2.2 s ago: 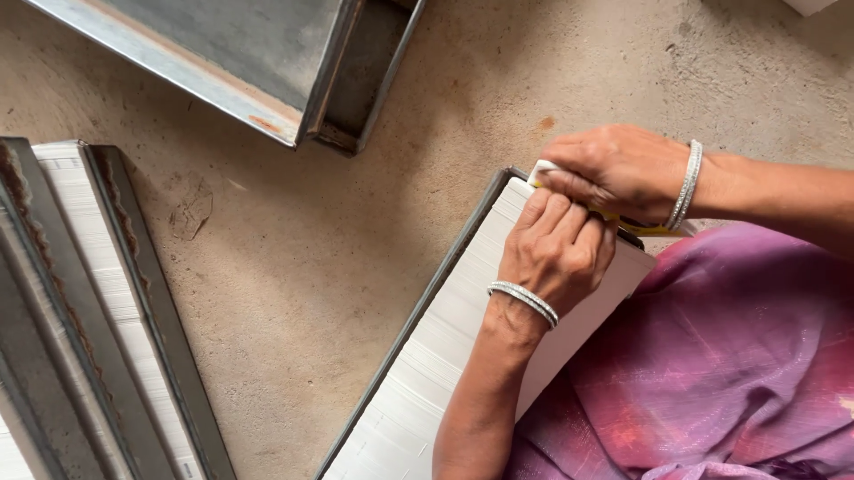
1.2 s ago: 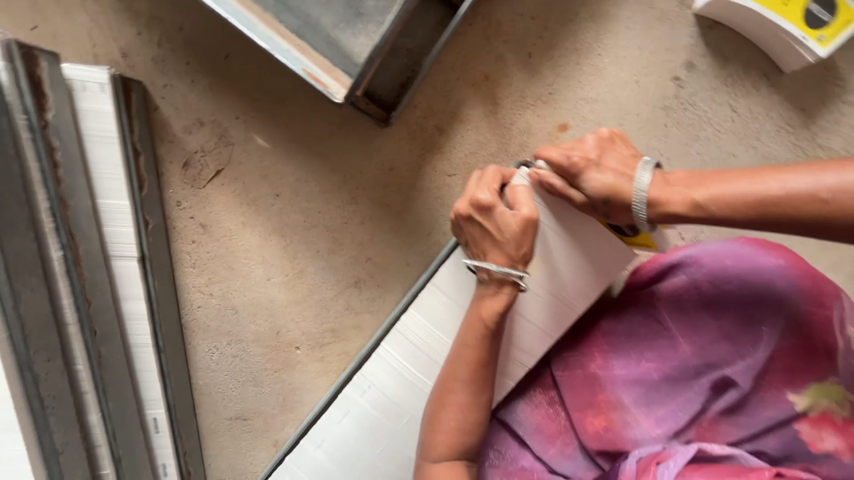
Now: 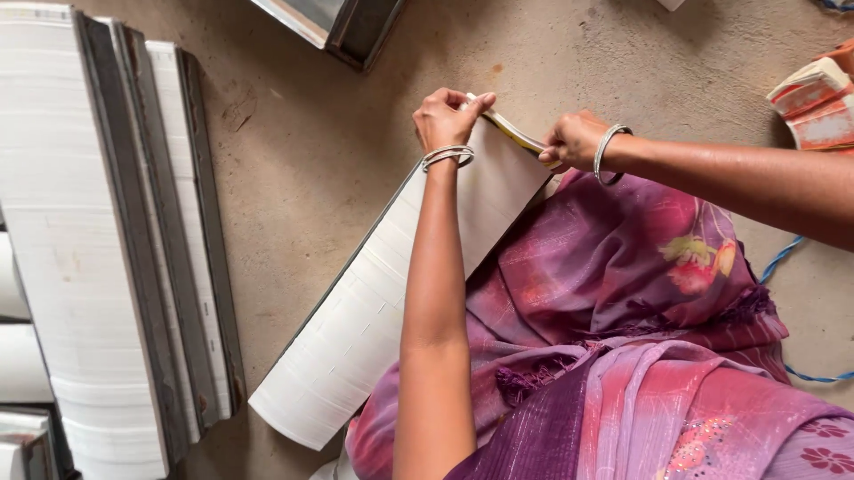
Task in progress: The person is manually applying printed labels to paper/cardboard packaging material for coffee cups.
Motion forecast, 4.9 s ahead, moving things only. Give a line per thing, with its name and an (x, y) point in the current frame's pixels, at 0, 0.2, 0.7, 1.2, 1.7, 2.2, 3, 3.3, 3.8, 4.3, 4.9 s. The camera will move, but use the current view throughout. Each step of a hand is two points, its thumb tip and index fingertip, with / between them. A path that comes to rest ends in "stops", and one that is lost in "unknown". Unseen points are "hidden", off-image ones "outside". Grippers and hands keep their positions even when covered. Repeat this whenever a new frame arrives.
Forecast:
thin bunch of yellow printed cup blanks: (507, 129) (507, 128) (503, 137) (508, 137) (487, 130) (490, 142) hidden hidden hidden hidden hidden
banded bundle of red and white cup blanks: (819, 107) (819, 107) (819, 107) (819, 107) (819, 107) (819, 107) (729, 93) (592, 119) (543, 23) (445, 56) (538, 44)
left hand: (493, 97)/(466, 104) (493, 98)/(464, 102) (485, 107)/(459, 108) (468, 101)/(459, 104) (461, 100)/(456, 108) (469, 112)/(463, 114) (490, 231)/(465, 172) (483, 220)/(451, 172) (477, 206)/(435, 175) (405, 210)/(380, 205) (416, 204)/(376, 194)
right hand: (542, 159)/(548, 161) (547, 156)/(546, 156) (547, 165)/(544, 167) (505, 119)/(529, 122) (484, 127)/(498, 130) (483, 134)/(496, 138) (720, 99)/(721, 55) (600, 135)/(590, 81) (510, 96)/(504, 40) (465, 93)/(427, 42) (516, 151)/(504, 98)

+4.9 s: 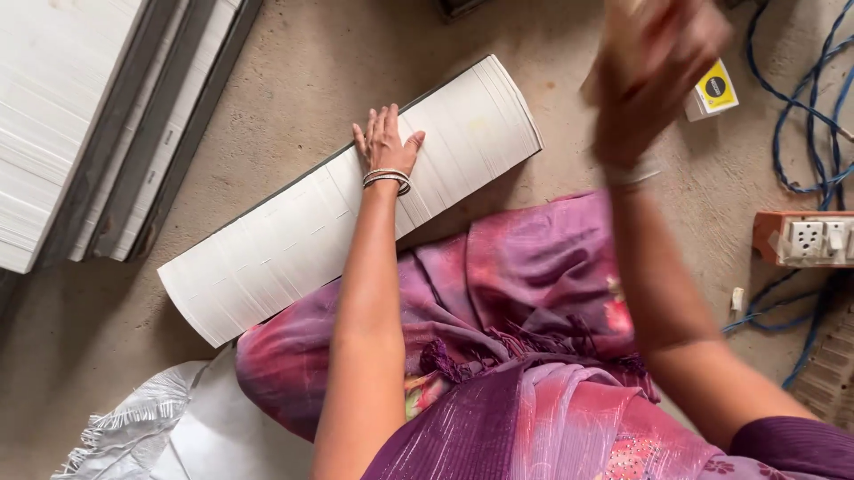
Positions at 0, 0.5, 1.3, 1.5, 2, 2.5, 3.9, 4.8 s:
long metal tray packed with white cup blanks: (347, 204) (347, 204) (347, 204) (377, 170) (372, 169) (371, 173) (371, 173) (392, 140)
banded bundle of red and white cup blanks: (627, 40) (628, 38) (703, 145) (703, 145) (703, 145) (691, 100) (611, 2) (712, 80)
left hand: (424, 132)/(391, 102) (417, 134)/(385, 99) (517, 22)/(510, 23) (515, 18)/(507, 24) (514, 31)/(521, 20) (488, 85)/(468, 49) (311, 199)/(283, 208) (271, 239)/(253, 274)
right hand: (549, 125)/(572, 71) (572, 110)/(618, 71) (535, 155)/(536, 142) (529, 160)/(538, 132) (539, 156)/(547, 113) (670, 131)/(715, 72) (575, 56)/(601, 18) (715, 57)/(732, 71)

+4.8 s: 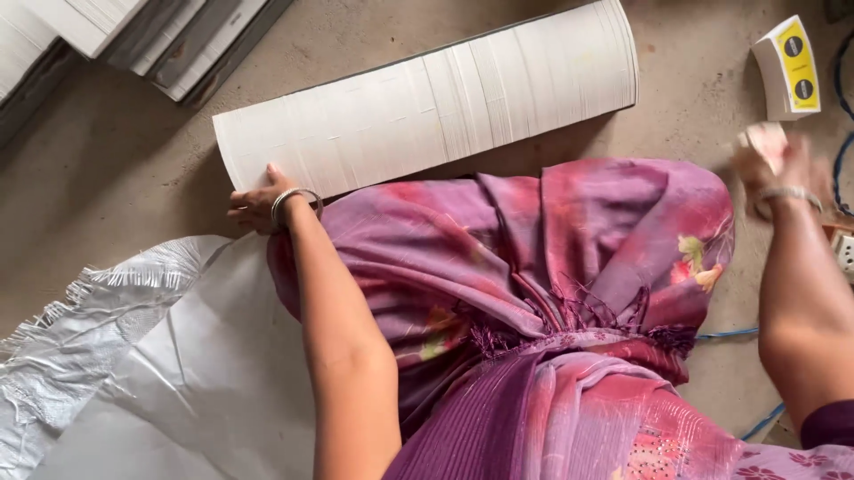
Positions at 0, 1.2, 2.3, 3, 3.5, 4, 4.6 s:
long metal tray packed with white cup blanks: (430, 104) (449, 104) outside outside outside stops
long metal tray of loosely packed white cup blanks: (24, 47) (24, 47) (24, 47) (24, 47) (24, 47) outside outside
left hand: (269, 167)/(237, 199) (253, 163)/(204, 167) (247, 156)/(245, 159) (272, 94)/(257, 105) (52, 28)/(59, 23) (34, 21)/(53, 26) (14, 38)/(63, 64)
right hand: (778, 127)/(784, 147) (604, 73)/(628, 82) (479, 4)/outside (432, 37)/(438, 1) (412, 64)/(414, 7) (405, 70)/(406, 16) (399, 76)/(399, 22)

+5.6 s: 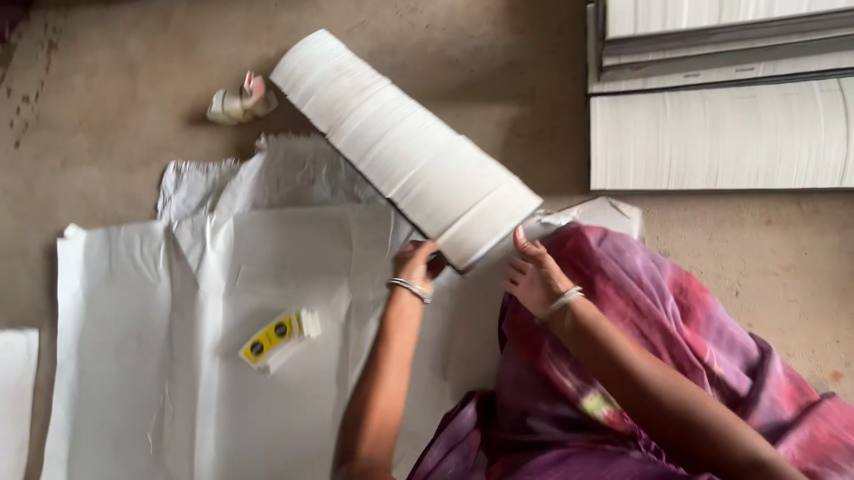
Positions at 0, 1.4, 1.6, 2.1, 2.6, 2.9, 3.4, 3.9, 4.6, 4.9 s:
long metal tray of loosely packed white cup blanks: (404, 149) (690, 347) outside (833, 353) (830, 304) outside outside outside outside (847, 302)
right hand: (545, 243)/(533, 237) outside outside outside outside outside outside outside outside outside

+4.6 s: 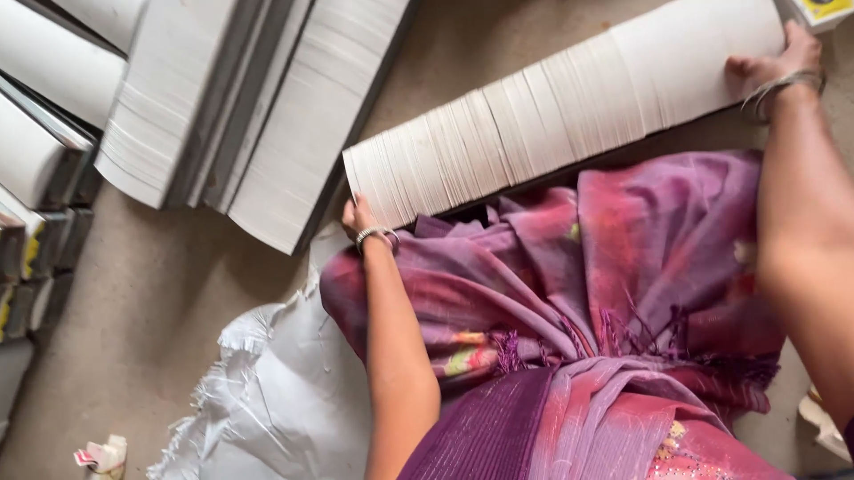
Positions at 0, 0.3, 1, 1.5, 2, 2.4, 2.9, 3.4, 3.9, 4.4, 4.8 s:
long metal tray of loosely packed white cup blanks: (567, 109) (571, 122) (587, 118) (576, 118) (602, 119) (610, 111) stops
left hand: (355, 192)/(359, 190) (364, 174)/(355, 178) (358, 163)/(366, 182) (385, 160)/(386, 167) (387, 165)/(383, 167) (510, 165)/(520, 130) (538, 162)/(540, 120) (539, 158)/(542, 119) (498, 143)/(472, 111) (532, 159)/(538, 114) (537, 147)/(536, 104)
right hand: (736, 65)/(786, 28) (741, 95)/(792, 82) unknown

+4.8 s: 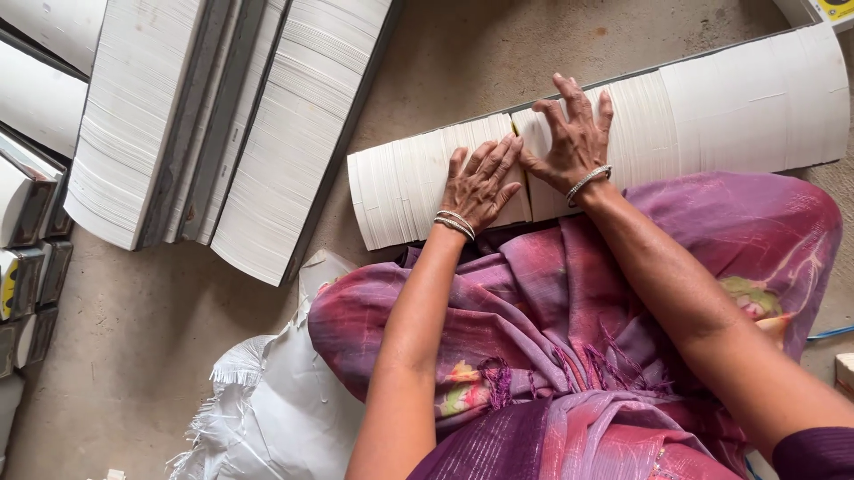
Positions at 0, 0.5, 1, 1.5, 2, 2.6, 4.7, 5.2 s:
long metal tray of loosely packed white cup blanks: (600, 136) (600, 136) (600, 136) (600, 136) (600, 136) (600, 136) (625, 125) (634, 120)
left hand: (518, 186)/(516, 141) (518, 183)/(508, 141) (499, 186)/(491, 148) (500, 220)/(470, 151) (499, 204)/(446, 149) (491, 197)/(449, 146) (326, 181)/(367, 155) (351, 158)/(362, 163)
right hand: (520, 150)/(536, 108) (529, 146)/(544, 105) (516, 208)/(538, 139) (519, 222)/(528, 140) (513, 224)/(518, 148) (507, 215)/(512, 139) unknown

